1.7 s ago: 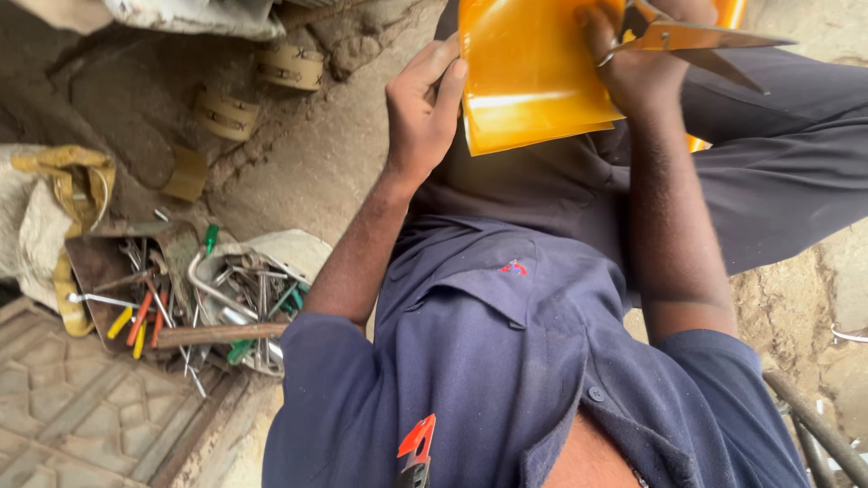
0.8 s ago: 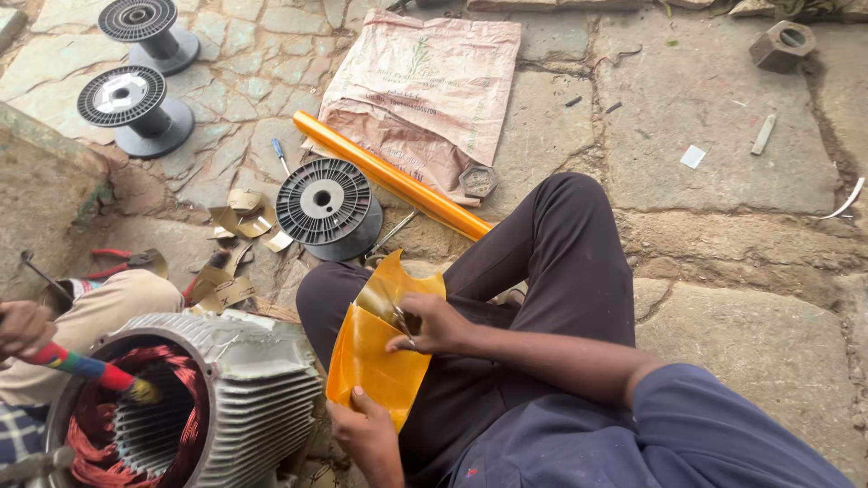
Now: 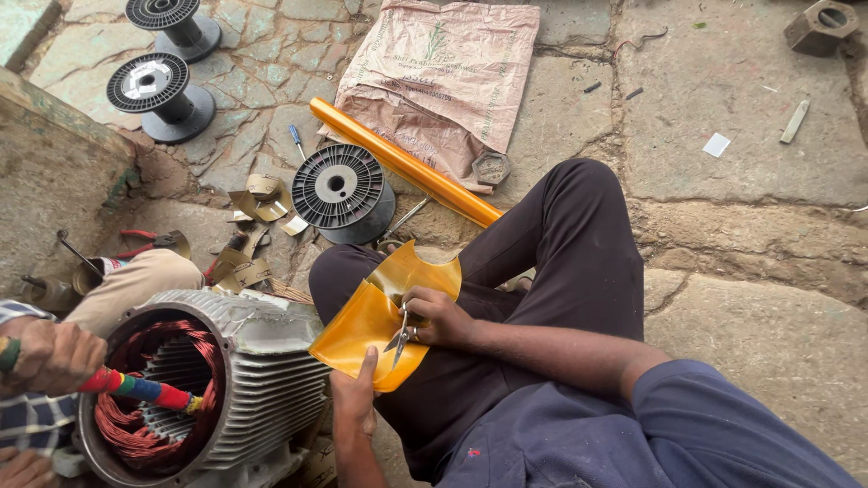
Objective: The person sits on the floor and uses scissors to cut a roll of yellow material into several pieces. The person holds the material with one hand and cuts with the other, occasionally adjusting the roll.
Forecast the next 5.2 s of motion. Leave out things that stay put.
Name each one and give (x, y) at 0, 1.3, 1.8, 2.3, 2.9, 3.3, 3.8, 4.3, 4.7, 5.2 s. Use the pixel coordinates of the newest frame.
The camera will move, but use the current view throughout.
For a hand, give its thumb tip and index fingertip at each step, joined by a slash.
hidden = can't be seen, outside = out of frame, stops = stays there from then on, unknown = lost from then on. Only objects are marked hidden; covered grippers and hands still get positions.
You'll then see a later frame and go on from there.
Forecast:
metal scissors: (403, 333) (505, 361) (502, 355) (501, 354) (502, 354) (488, 347) (478, 340) (468, 337) (455, 332) (437, 330)
stack of yellow sheets: (369, 336) (422, 357) (422, 358) (420, 360) (421, 359) (422, 360) (425, 360) (427, 360) (426, 365) (424, 372)
left hand: (372, 350)/(368, 342) (406, 380)/(406, 382) (405, 383)/(403, 396) (403, 377)/(407, 390) (404, 375)/(409, 389) (408, 381)/(410, 387) (410, 382)/(412, 385) (416, 381)/(419, 402) (416, 386)/(418, 408) (415, 393)/(420, 415)
right hand: (400, 333)/(406, 315) (532, 410)/(560, 398) (524, 402)/(555, 391) (522, 398)/(556, 387) (523, 399)/(560, 371) (510, 388)/(547, 367) (500, 381)/(537, 363) (487, 376)/(524, 361) (475, 368)/(500, 369) (455, 364)/(472, 368)

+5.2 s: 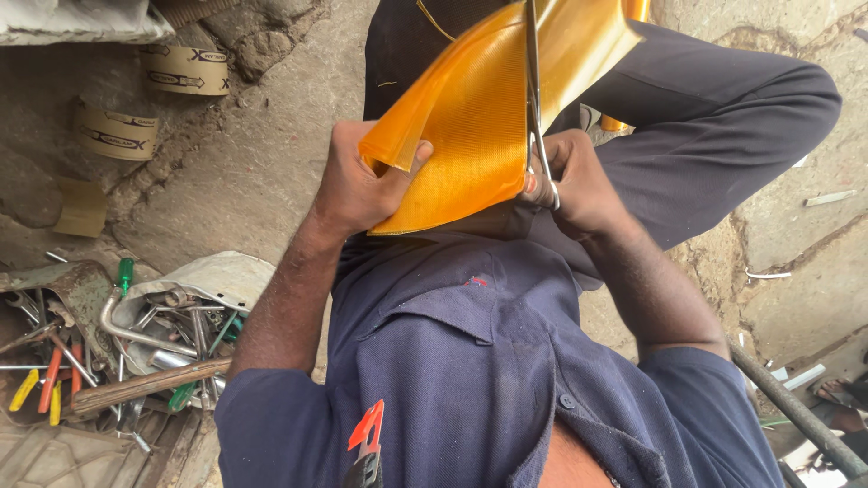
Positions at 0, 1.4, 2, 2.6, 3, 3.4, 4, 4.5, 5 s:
metal scissors: (533, 106) hidden (765, 66) (650, 106) (595, 45) outside outside (601, 31) (578, 23)
stack of yellow sheets: (461, 133) (406, 110) (488, 95) outside (492, 93) (497, 87) (501, 79) (488, 77) (480, 88)
single yellow sheet piece: hidden hidden outside outside (619, 22) (462, 1) (432, 36) hidden hidden
left hand: (428, 148)/(407, 171) (401, 127)/(386, 76) (491, 139)/(501, 101) (523, 36)/(514, 53) (448, 87)/(450, 85) (402, 60)/outside (405, 29)/(416, 8) (404, 84)/(411, 62) (404, 98)/(411, 70)

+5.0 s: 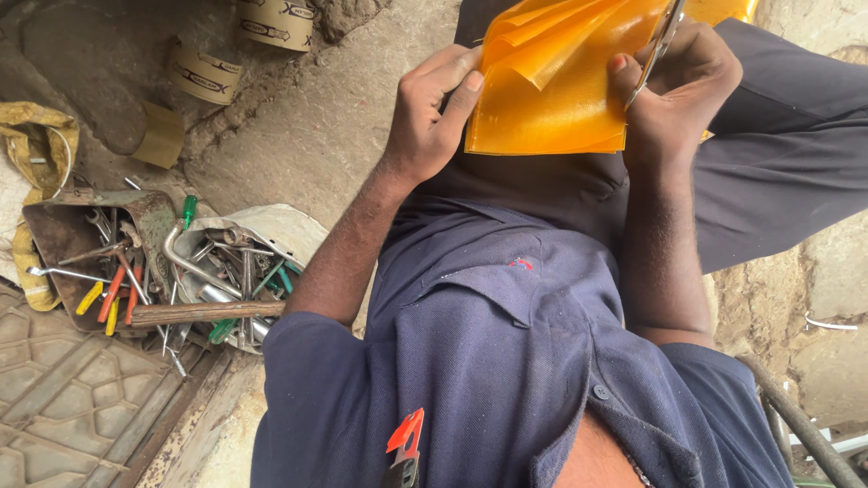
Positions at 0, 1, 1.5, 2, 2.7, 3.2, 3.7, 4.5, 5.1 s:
metal scissors: (665, 34) (601, 41) (642, 54) (625, 63) (614, 228) (603, 172) (607, 161) (611, 161) (622, 142)
stack of yellow sheets: (553, 81) (542, 96) (557, 96) (564, 102) (567, 70) (574, 61) (586, 62) (576, 64) (587, 68)
single yellow sheet piece: hidden hidden hidden hidden (670, 97) (682, 84) (697, 79) (698, 78) (704, 77)
left hand: (479, 76)/(491, 51) (528, 65)/(507, 75) (529, 68)/(516, 72) (545, 73)/(535, 80) (525, 60)/(518, 31) (535, 55)/(525, 22) (550, 61)/(534, 22) (529, 57)/(524, 22) (517, 66)/(530, 31)
right hand: (619, 54)/(643, 77) (613, 64)/(644, 74) (617, 73)/(656, 73) (630, 87)/(672, 90) (590, 290)/(608, 288) (578, 238)/(593, 245) (579, 227)/(593, 233) (576, 221)/(626, 235) (586, 205)/(622, 223)

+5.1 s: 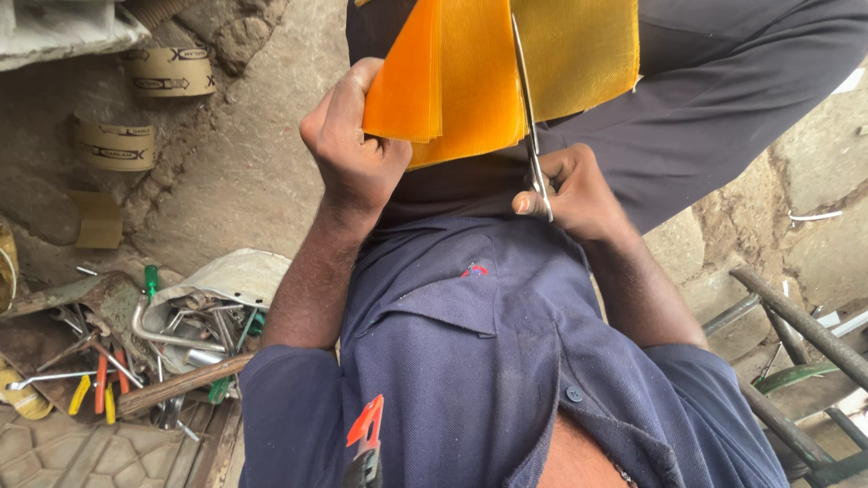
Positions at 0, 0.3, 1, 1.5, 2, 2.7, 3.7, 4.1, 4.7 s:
metal scissors: (532, 129) (530, 131) (530, 110) (531, 109) (533, 88) (573, 56) (505, 69) (503, 77) (499, 74)
stack of yellow sheets: (458, 81) (460, 77) (464, 84) (462, 84) (462, 88) (450, 115) (425, 112) (424, 114) (424, 126)
single yellow sheet piece: (578, 57) (568, 42) (576, 38) (576, 25) (583, 23) outside (559, 29) stops
left hand: (388, 101)/(384, 68) (388, 105)/(387, 73) (391, 114)/(389, 81) (387, 112)/(390, 86) (393, 110)/(393, 88) (373, 124)/(383, 108) (355, 121)/(358, 111) (364, 124)/(361, 117) (372, 138)/(368, 124)
right hand: (514, 207)/(560, 207) (517, 204)/(559, 202) (517, 193)/(539, 183) (516, 190)/(502, 110) (520, 176)/(514, 94) (521, 139)/(548, 142) (494, 168)/(505, 147) (492, 173)/(490, 150) (483, 171)/(485, 154)

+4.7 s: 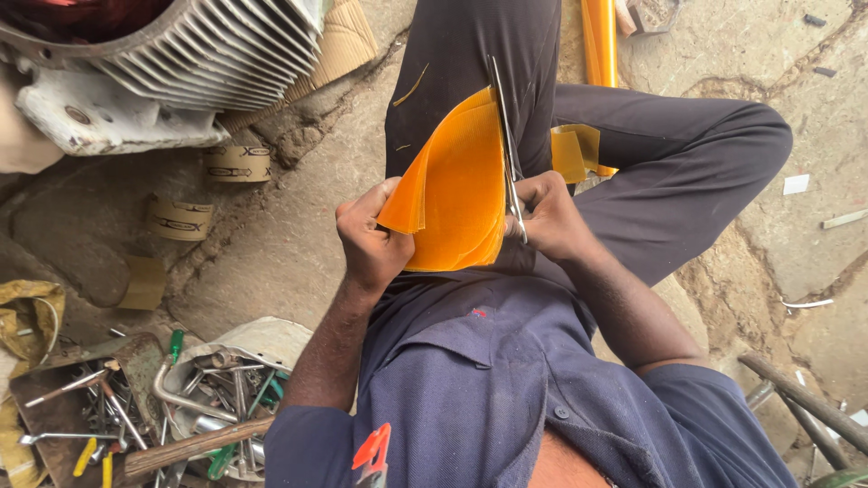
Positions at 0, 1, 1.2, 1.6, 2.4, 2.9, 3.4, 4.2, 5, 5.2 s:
metal scissors: (509, 160) (431, 139) (377, 140) (387, 138) (611, 105) (548, 174) (492, 237) (476, 248) (459, 248) (503, 214)
stack of yellow sheets: (453, 190) (358, 187) (327, 199) (290, 187) (290, 171) (349, 164) stops
roll of yellow material: (598, 38) (598, 38) (598, 38) (598, 38) (598, 38) (598, 38) (598, 38) outside outside (740, 41)
left hand: (415, 194)/(411, 187) (319, 208)/(331, 190) (281, 216)/(305, 202) (260, 215)/(283, 222) (277, 192)/(235, 195) (544, 205)/(557, 174) (495, 256)/(505, 227) (485, 241)/(481, 242) (467, 214)/(465, 209) (572, 166)/(567, 142)
right hand: (497, 227)/(498, 221) (388, 204)/(394, 176) (359, 205)/(370, 185) (371, 185)/(381, 169) (569, 118)/(572, 134) (496, 237)/(505, 223) (646, 82)/(656, 86) (635, 34)/(667, 18) outside (652, 70)/(626, 72)

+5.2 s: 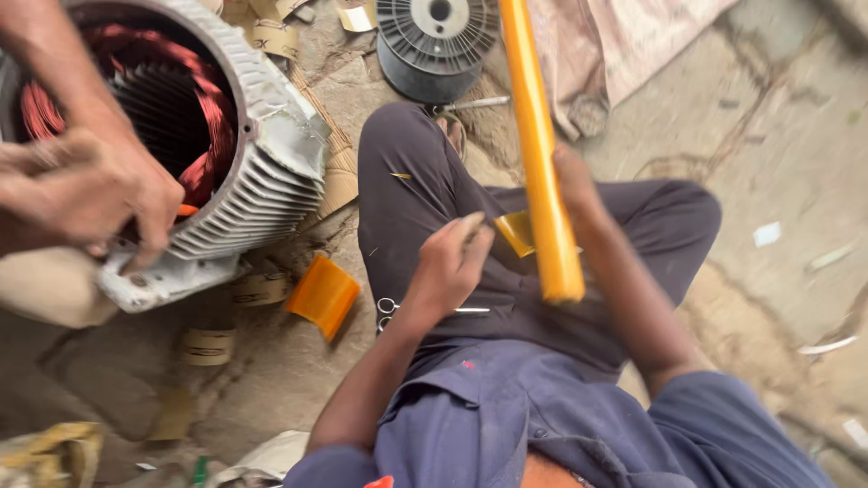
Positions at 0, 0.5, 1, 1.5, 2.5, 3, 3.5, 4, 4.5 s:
roll of yellow material: (533, 115) (539, 130) (527, 142) (528, 119) (549, 87) (584, 131) (578, 150) (594, 164) (598, 168)
left hand: (487, 234)/(482, 219) (489, 165)/(487, 178) (490, 161)/(488, 178) (477, 148)/(472, 144) outside (501, 118)/(491, 109) (494, 138)/(500, 147) (460, 132)/(467, 142) (468, 119)/(473, 134)
right hand: (553, 149)/(536, 158) (527, 197)/(519, 184) (502, 183)/(487, 181) (489, 108)/(488, 118) (518, 101)/(515, 108) (535, 124)/(535, 121) (533, 155)/(532, 154) (573, 184)/(555, 176) (574, 187)/(545, 178)

